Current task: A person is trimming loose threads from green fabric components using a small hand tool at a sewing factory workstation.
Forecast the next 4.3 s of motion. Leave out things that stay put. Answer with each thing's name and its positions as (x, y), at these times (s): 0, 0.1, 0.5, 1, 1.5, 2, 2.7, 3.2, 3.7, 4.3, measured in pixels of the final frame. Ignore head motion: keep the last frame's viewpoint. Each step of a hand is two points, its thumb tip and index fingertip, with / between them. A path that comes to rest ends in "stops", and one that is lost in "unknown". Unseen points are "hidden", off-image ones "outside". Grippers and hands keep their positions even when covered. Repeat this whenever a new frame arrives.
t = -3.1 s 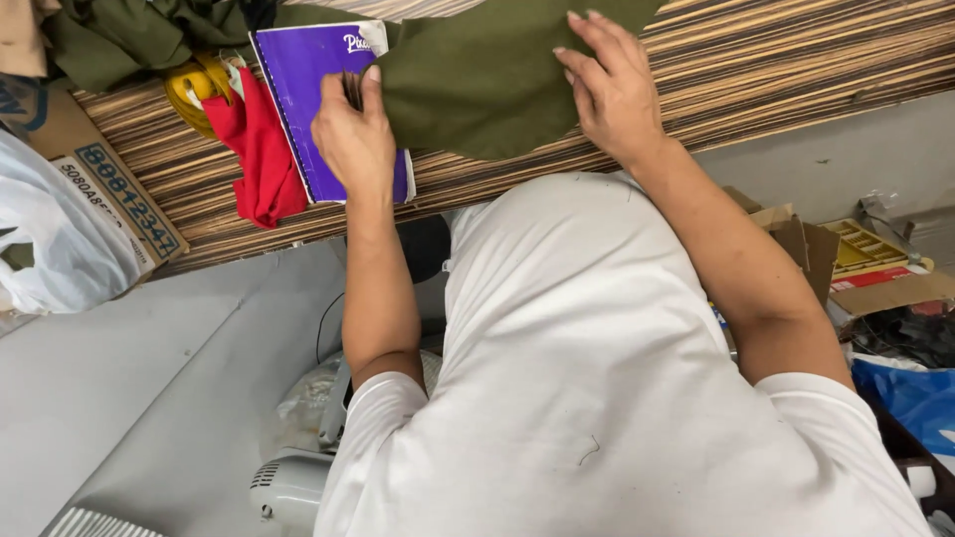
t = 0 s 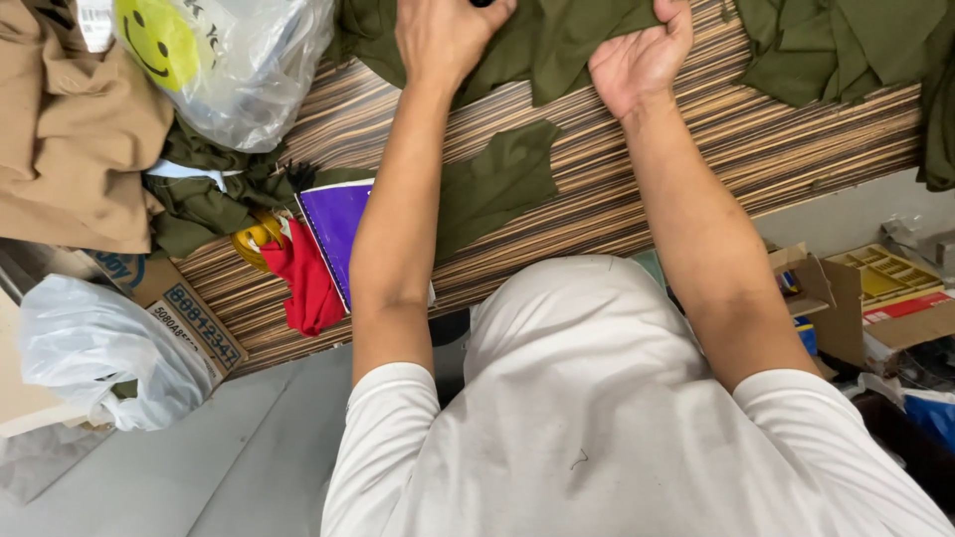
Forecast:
large green fabric panel: (540, 30) (531, 28) outside stops
black smartphone: hidden outside (477, 4) (499, 43) stops
small green fabric piece: hidden hidden hidden hidden hidden outside (896, 261) (891, 285) (901, 312) (885, 312)
small black thread snips: hidden hidden hidden (605, 77) outside (906, 233) (875, 199) (924, 235) (886, 254) (849, 273)
right hand: outside outside (499, 157)/(472, 114) (702, 245)/(697, 237) (804, 306)/(778, 303) (931, 320)/outside (927, 240)/(915, 235) (890, 284)/(912, 250) (923, 285)/(935, 284) (918, 289)/(919, 270)

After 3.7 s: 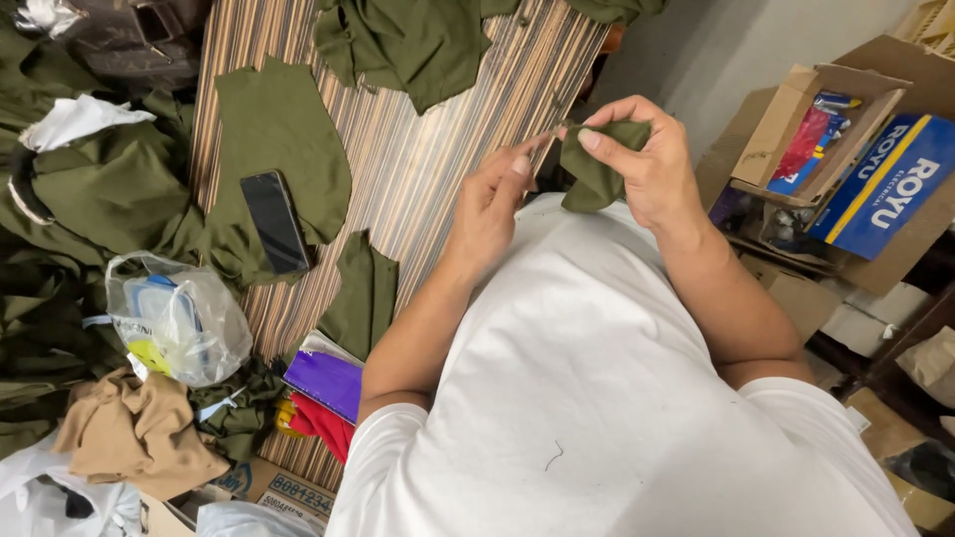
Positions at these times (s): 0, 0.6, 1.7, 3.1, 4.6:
small black thread snips: (492, 158) (518, 179) (538, 165) (507, 197) (565, 187)
left hand: (525, 158)/(543, 155) (541, 163)/(552, 145) (544, 152)/(556, 145) (534, 172)/(538, 168) (581, 195)/(567, 146)
right hand: (581, 134)/(593, 124) (579, 141)/(571, 127) (588, 143)/(574, 122) (618, 193)/(590, 212) (612, 147)/(603, 130)

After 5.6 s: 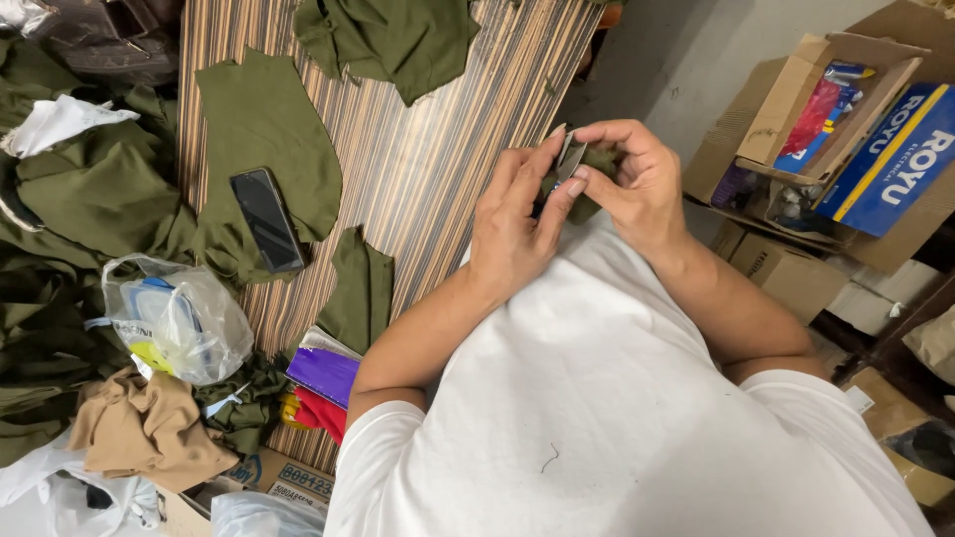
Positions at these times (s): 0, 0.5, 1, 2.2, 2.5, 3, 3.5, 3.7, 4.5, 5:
small green fabric piece: (588, 176) (584, 197) (584, 199) (587, 262) (568, 299) (565, 316) (594, 285) (601, 276) (579, 259) (593, 223)
small black thread snips: (558, 169) (539, 169) (532, 165) (547, 231) (511, 272) (479, 279) (469, 290) (417, 255) (524, 240) (477, 197)
left hand: (574, 185)/(554, 134) (548, 182)/(534, 132) (542, 170)/(534, 127) (569, 237)/(563, 235) (548, 270)/(546, 287) (513, 285)/(517, 298) (503, 297)/(506, 307) (451, 261)/(460, 271) (545, 241)/(540, 250) (511, 187)/(521, 212)
right hand: (575, 169)/(585, 137) (565, 170)/(567, 168) (587, 161)/(586, 155) (583, 246)/(587, 240) (562, 271)/(567, 281) (568, 274)/(578, 301) (630, 222)/(616, 231) (607, 238)/(590, 247) (557, 256)/(569, 247) (588, 198)/(585, 201)

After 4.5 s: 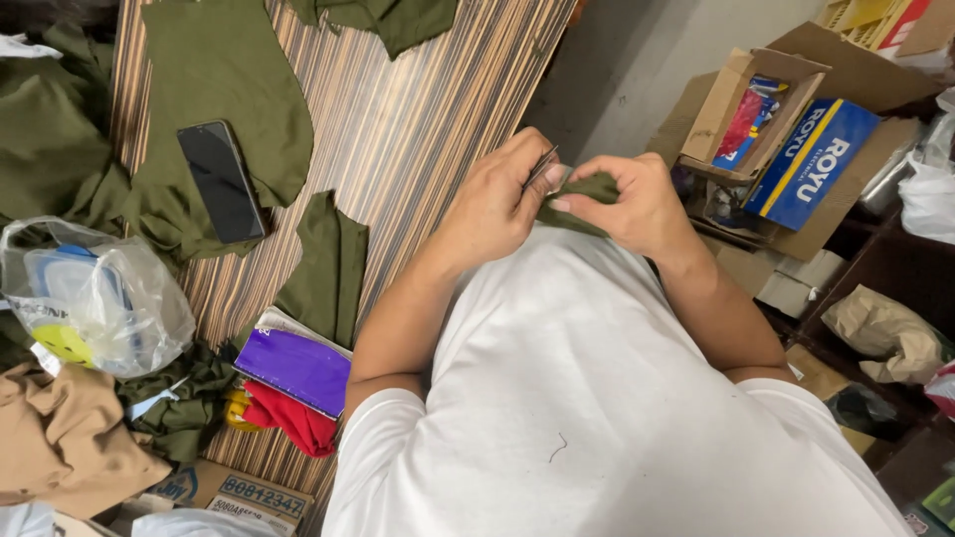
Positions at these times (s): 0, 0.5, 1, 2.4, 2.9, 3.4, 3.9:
small green fabric piece: (582, 201) (595, 167) (629, 134) (631, 127) (622, 129) (627, 129) (610, 133)
small black thread snips: (539, 169) (517, 90) (559, 98) (614, 121) (607, 115) (594, 109) (497, 82)
left hand: (562, 167)/(554, 180) (560, 69)/(555, 116) (595, 100)/(586, 106) (624, 141)/(617, 89) (613, 136)/(609, 87) (603, 126)/(600, 79) (523, 76)/(504, 45)
right hand: (560, 198)/(572, 191) (591, 140)/(585, 145) (654, 84)/(626, 107) (665, 80)/(617, 98) (646, 87)/(608, 118) (601, 131)/(608, 122) (616, 112)/(602, 103)

